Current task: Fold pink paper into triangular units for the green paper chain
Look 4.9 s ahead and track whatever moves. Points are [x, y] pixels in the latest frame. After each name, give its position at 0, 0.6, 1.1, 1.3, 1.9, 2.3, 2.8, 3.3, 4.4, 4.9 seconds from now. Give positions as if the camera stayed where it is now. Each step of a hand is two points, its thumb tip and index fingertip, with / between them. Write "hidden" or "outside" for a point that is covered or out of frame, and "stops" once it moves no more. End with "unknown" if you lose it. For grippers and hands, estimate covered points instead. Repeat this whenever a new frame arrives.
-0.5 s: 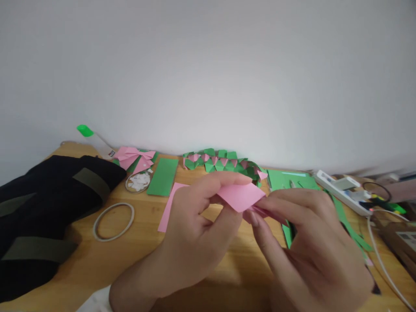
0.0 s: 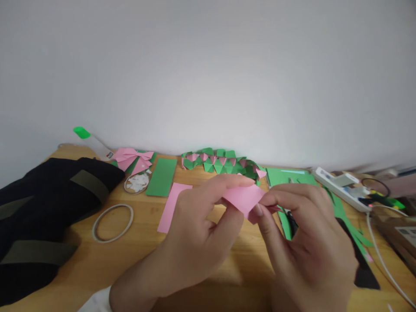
folded pink paper unit: [247, 200] [240, 193] [3, 186] [12, 195] [94, 183] [176, 185] [209, 172] [214, 177] [217, 177] [213, 181]
small white tape backing scrap: hidden hidden [162, 188] [142, 177] hidden hidden hidden hidden hidden hidden
left hand: [234, 199]/[255, 189] [220, 192]/[244, 176] outside outside [47, 177]/[41, 166] [154, 174]/[155, 166] [191, 173]/[201, 154] [195, 176]/[219, 160] [205, 179]/[214, 171] [212, 183]/[210, 148]
right hand: [258, 203]/[255, 207] [264, 216]/[261, 217] [160, 183]/[162, 184] [136, 179]/[140, 171] [133, 160]/[134, 170] [182, 197]/[181, 179] [211, 186]/[215, 165] [220, 179]/[220, 168] [222, 166]/[224, 187] [220, 172]/[223, 194]

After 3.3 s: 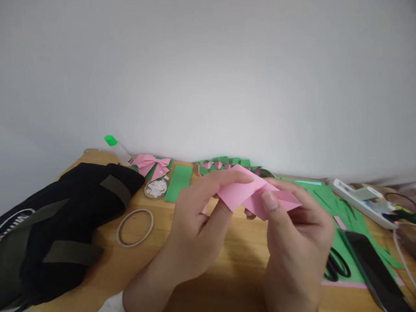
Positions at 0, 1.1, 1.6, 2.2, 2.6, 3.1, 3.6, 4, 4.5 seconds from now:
folded pink paper unit: [257, 192] [253, 191] [249, 195] [229, 191] [239, 196] [250, 191] [249, 189] [254, 198] [253, 204]
left hand: [236, 191]/[269, 179] [240, 192]/[253, 186] [246, 196]/[248, 164] [236, 200]/[232, 195] [229, 186]/[235, 194] [248, 190]/[247, 188] [249, 188]/[249, 194] [244, 190]/[255, 186] [243, 194]/[253, 199]
right hand: [259, 194]/[262, 184] [257, 181]/[258, 200] [255, 186]/[259, 208] [238, 184]/[237, 197] [245, 189]/[248, 207] [259, 185]/[259, 200] [260, 183]/[260, 202] [262, 191]/[258, 186] [264, 197]/[258, 196]

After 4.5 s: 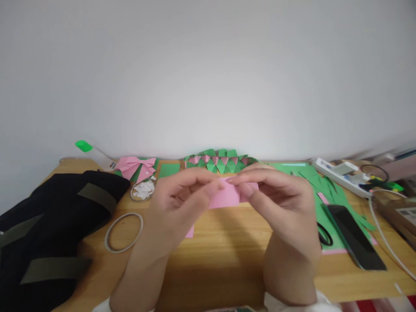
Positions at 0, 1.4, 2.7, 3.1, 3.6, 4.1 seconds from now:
folded pink paper unit: [228, 194] [226, 178] [228, 203] [231, 203] [232, 201] [231, 188]
left hand: [218, 186]/[226, 189] [228, 182]/[235, 188] [221, 198]/[219, 219] [226, 202]/[225, 219] [235, 198]/[236, 210] [232, 188]/[232, 198]
right hand: [240, 185]/[230, 186] [238, 176]/[233, 186] [227, 194]/[227, 200] [227, 191]/[232, 202] [229, 181]/[233, 195] [241, 168]/[240, 185]

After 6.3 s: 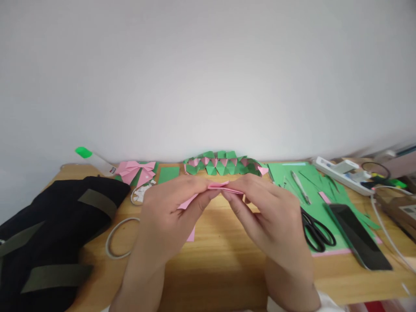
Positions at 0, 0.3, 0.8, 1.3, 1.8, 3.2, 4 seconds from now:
folded pink paper unit: [223, 187] [225, 185] [229, 173] [227, 191] [223, 191] [222, 207] [221, 216]
left hand: [213, 191]/[228, 187] [220, 189]/[225, 193] [225, 185]/[228, 188] [227, 188]/[224, 221] [218, 182]/[213, 227] [218, 182]/[217, 216] [221, 188]/[212, 225]
right hand: [226, 192]/[220, 194] [224, 189]/[226, 197] [224, 180]/[231, 190] [217, 202]/[233, 206] [210, 209]/[219, 238] [232, 193]/[221, 189] [239, 203]/[226, 199]

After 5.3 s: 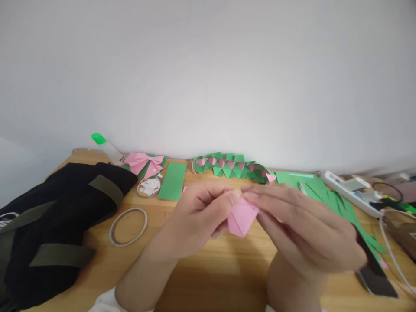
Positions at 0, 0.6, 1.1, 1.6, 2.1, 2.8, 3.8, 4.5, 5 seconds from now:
folded pink paper unit: [242, 217] [251, 194] [255, 198] [255, 200] [255, 203] [257, 207] [239, 195] [240, 196] [244, 192]
left hand: [240, 190]/[224, 223] [245, 196]/[248, 188] [247, 202]/[258, 188] [247, 201]/[256, 191] [250, 202]/[257, 178] [252, 206]/[266, 202] [238, 191]/[247, 200] [232, 181]/[236, 189] [231, 180]/[238, 193]
right hand: [257, 204]/[244, 205] [258, 186]/[250, 204] [258, 196]/[256, 202] [255, 203]/[254, 200] [257, 203]/[255, 205] [257, 203]/[258, 206] [244, 199]/[243, 206] [246, 189]/[242, 200] [263, 176]/[253, 203]

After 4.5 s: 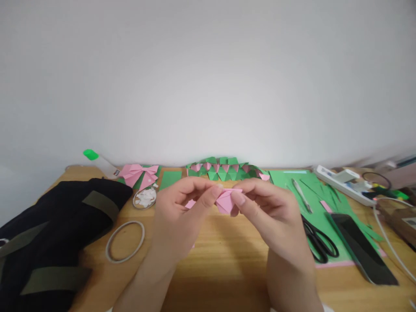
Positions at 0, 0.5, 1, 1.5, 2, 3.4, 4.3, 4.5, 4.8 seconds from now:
folded pink paper unit: [227, 200] [230, 195] [226, 181] [209, 224] [216, 219] [221, 216] [239, 207] [230, 214] [233, 225]
pink rectangular paper strip: [191, 206] [191, 206] [191, 206] [191, 206] [191, 206] [192, 230] [203, 232] [206, 249] [206, 249]
left hand: [218, 186]/[222, 193] [217, 185]/[225, 197] [212, 183]/[224, 182] [195, 232]/[205, 224] [181, 247]/[182, 231] [182, 224]/[188, 220] [213, 222]/[215, 202] [225, 218]/[229, 221] [219, 220]/[228, 220]
right hand: [232, 192]/[229, 204] [246, 179]/[239, 206] [237, 184]/[225, 170] [212, 218]/[197, 217] [214, 222]/[216, 211] [231, 221]/[224, 217] [241, 207]/[240, 212] [236, 218]/[235, 218] [233, 233]/[235, 226]

